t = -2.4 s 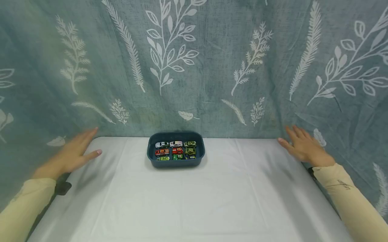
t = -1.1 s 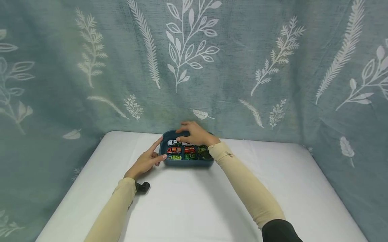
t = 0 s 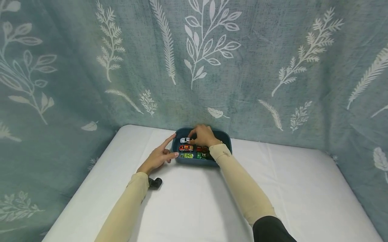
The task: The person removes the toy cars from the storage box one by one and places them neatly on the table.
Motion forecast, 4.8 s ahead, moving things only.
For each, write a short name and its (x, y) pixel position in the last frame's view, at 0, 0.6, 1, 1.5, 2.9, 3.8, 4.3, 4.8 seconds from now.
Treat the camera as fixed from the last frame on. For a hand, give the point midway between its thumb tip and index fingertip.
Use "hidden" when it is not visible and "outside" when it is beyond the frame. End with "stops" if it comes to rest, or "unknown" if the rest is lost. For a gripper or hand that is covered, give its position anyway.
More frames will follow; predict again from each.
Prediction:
white and green toy car: (186, 141) (186, 136) (199, 127) (237, 127) (242, 146) stops
right hand: (193, 140) (193, 136) (206, 127) (242, 128) (246, 143) (202, 132) (192, 143) (192, 147)

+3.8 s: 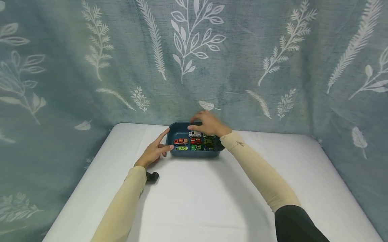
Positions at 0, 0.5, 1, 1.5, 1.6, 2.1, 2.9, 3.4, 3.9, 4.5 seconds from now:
orange-red toy car: (181, 141) (181, 141) (180, 142) (180, 136) (181, 133) (199, 124) (233, 137) (233, 144) stops
right hand: (195, 126) (186, 137) (186, 141) (186, 136) (187, 134) (204, 125) (237, 137) (237, 143) (236, 143) (235, 138)

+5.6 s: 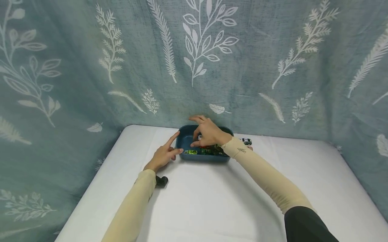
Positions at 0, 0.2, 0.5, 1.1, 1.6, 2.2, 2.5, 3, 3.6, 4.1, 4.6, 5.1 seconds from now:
lime and blue toy car: (191, 152) (191, 152) (191, 152) (190, 150) (191, 143) (201, 142) (210, 140) (222, 139) (241, 144) (250, 152) (247, 158) (247, 159)
right hand: (198, 144) (197, 149) (197, 151) (197, 150) (198, 144) (208, 142) (216, 140) (230, 139) (248, 144) (256, 153) (253, 158) (252, 159)

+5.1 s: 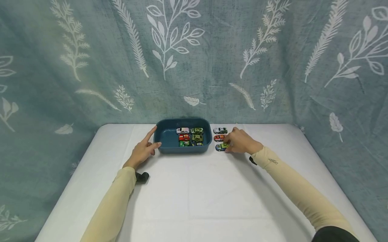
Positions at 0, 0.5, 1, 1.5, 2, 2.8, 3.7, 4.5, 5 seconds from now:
white and pink toy car: (183, 130) (183, 130) (183, 130) (183, 132) (183, 132) (183, 132) (208, 120) (235, 126) (239, 131)
right hand: (228, 147) (221, 130) (196, 124) (184, 128) (187, 128) (187, 131) (213, 118) (240, 124) (243, 128)

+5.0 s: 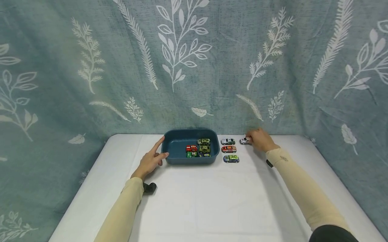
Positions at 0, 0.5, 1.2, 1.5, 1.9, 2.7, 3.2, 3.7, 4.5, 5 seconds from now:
red toy car: (192, 149) (192, 149) (192, 149) (192, 149) (192, 149) (191, 148) (191, 149) (190, 144) (230, 130) (247, 144)
right hand: (250, 138) (247, 138) (213, 130) (196, 135) (190, 137) (193, 146) (196, 147) (195, 142) (234, 130) (250, 142)

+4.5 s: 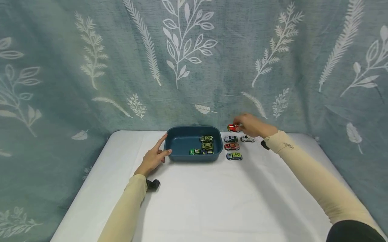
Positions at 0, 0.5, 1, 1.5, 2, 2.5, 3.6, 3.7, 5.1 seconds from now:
red toy car: (233, 128) (251, 142) (250, 146) stops
bright green toy car: (195, 152) (195, 152) (195, 152) (195, 152) (195, 152) (195, 152) (195, 152) (195, 151) (199, 135)
right hand: (238, 127) (253, 140) (252, 144) (253, 144) (237, 134) (206, 134) (202, 150) (202, 151) (206, 135)

